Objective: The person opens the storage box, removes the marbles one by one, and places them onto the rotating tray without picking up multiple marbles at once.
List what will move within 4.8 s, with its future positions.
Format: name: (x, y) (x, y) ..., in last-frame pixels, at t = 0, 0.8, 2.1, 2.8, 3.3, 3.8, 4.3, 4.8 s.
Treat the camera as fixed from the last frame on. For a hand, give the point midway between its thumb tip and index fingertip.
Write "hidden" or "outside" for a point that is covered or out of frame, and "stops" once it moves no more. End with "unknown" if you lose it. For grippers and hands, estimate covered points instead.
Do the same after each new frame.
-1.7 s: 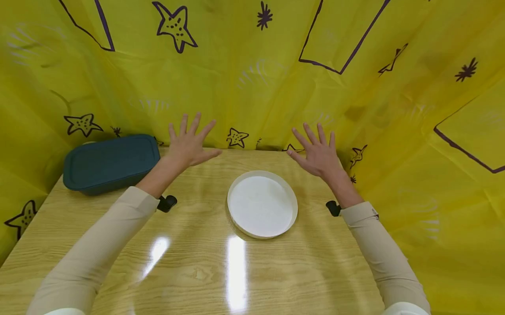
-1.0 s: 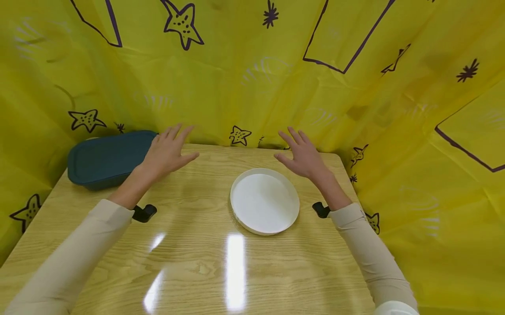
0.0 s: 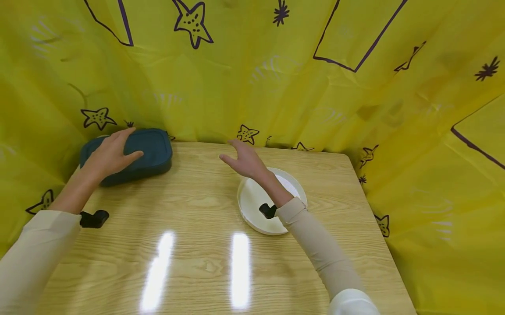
dark teal storage box: (129, 167) (129, 167) (132, 164) (135, 167) (135, 170) (134, 172) (140, 175) (147, 178)
dark teal box lid: (126, 152) (126, 152) (130, 155) (133, 158) (133, 161) (132, 164) (138, 167) (146, 170)
left hand: (141, 140) (118, 139) (126, 135) (125, 138) (122, 139) (124, 144) (124, 150) (129, 155)
right hand: (228, 148) (186, 152) (166, 158) (167, 158) (165, 159) (169, 158) (175, 157) (182, 155)

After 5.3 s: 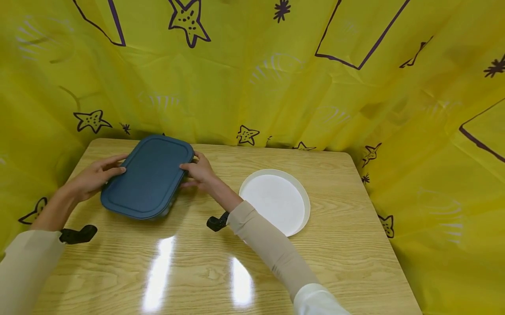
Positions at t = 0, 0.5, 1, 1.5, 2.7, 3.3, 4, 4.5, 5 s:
dark teal storage box: (150, 184) (158, 186) (163, 189) (166, 193) (183, 203) (190, 207) (192, 207) stops
dark teal box lid: (148, 176) (157, 178) (162, 180) (164, 185) (180, 196) (188, 201) (191, 201) stops
left hand: (129, 161) (135, 163) (141, 166) (142, 169) (159, 182) (166, 187) (168, 191) stops
right hand: (188, 158) (196, 158) (202, 161) (205, 165) (217, 177) (222, 181) (223, 179) (225, 179) (220, 187)

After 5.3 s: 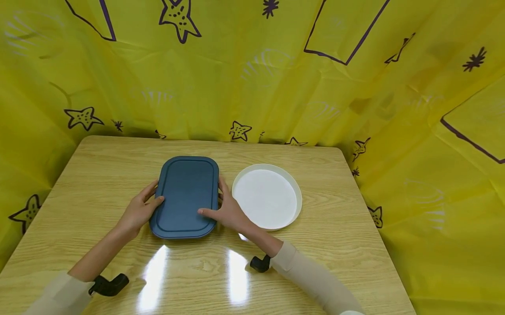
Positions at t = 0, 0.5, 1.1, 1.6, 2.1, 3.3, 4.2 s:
dark teal box lid: (185, 197) (185, 197) (185, 197) (185, 197) (186, 196) (182, 187) (173, 174)
left hand: (163, 187) (182, 202) (194, 231) (194, 236) (194, 237) (184, 217) (159, 197)
right hand: (214, 191) (212, 205) (214, 212) (212, 214) stops

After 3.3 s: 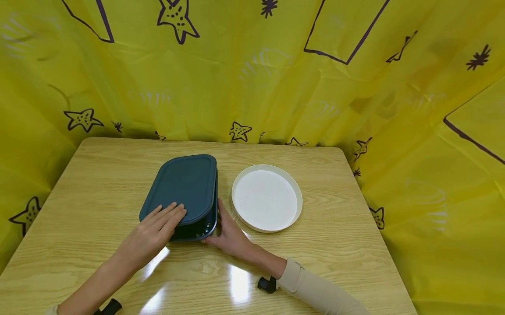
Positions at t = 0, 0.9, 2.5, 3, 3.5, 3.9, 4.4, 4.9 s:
dark teal box lid: (181, 189) (172, 175) hidden hidden (105, 204) stops
left hand: (182, 220) (158, 200) unknown

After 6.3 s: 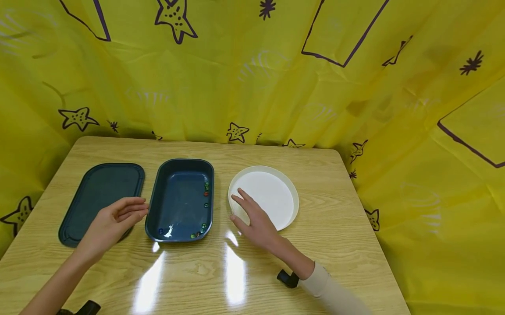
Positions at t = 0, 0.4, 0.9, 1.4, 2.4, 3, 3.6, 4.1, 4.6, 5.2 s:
left hand: (148, 207) (157, 200) (176, 198) (186, 196) (204, 194) (209, 197) (211, 204) (211, 205) (210, 208) (207, 201)
right hand: (235, 207) (248, 207) (259, 213) (269, 221) (280, 224) stops

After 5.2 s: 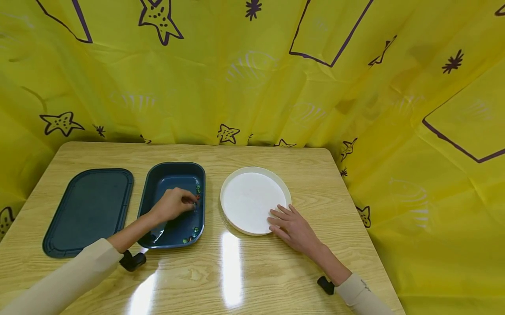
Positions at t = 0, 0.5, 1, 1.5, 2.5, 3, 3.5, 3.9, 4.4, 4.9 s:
clear glass marble: (195, 205) (199, 186) (213, 183) (227, 182) (253, 187) (257, 193) (256, 199) stops
left hand: (199, 204) (204, 188) (218, 184) (233, 183) (257, 190) (261, 195) (261, 198) (259, 198) (259, 199) (260, 193)

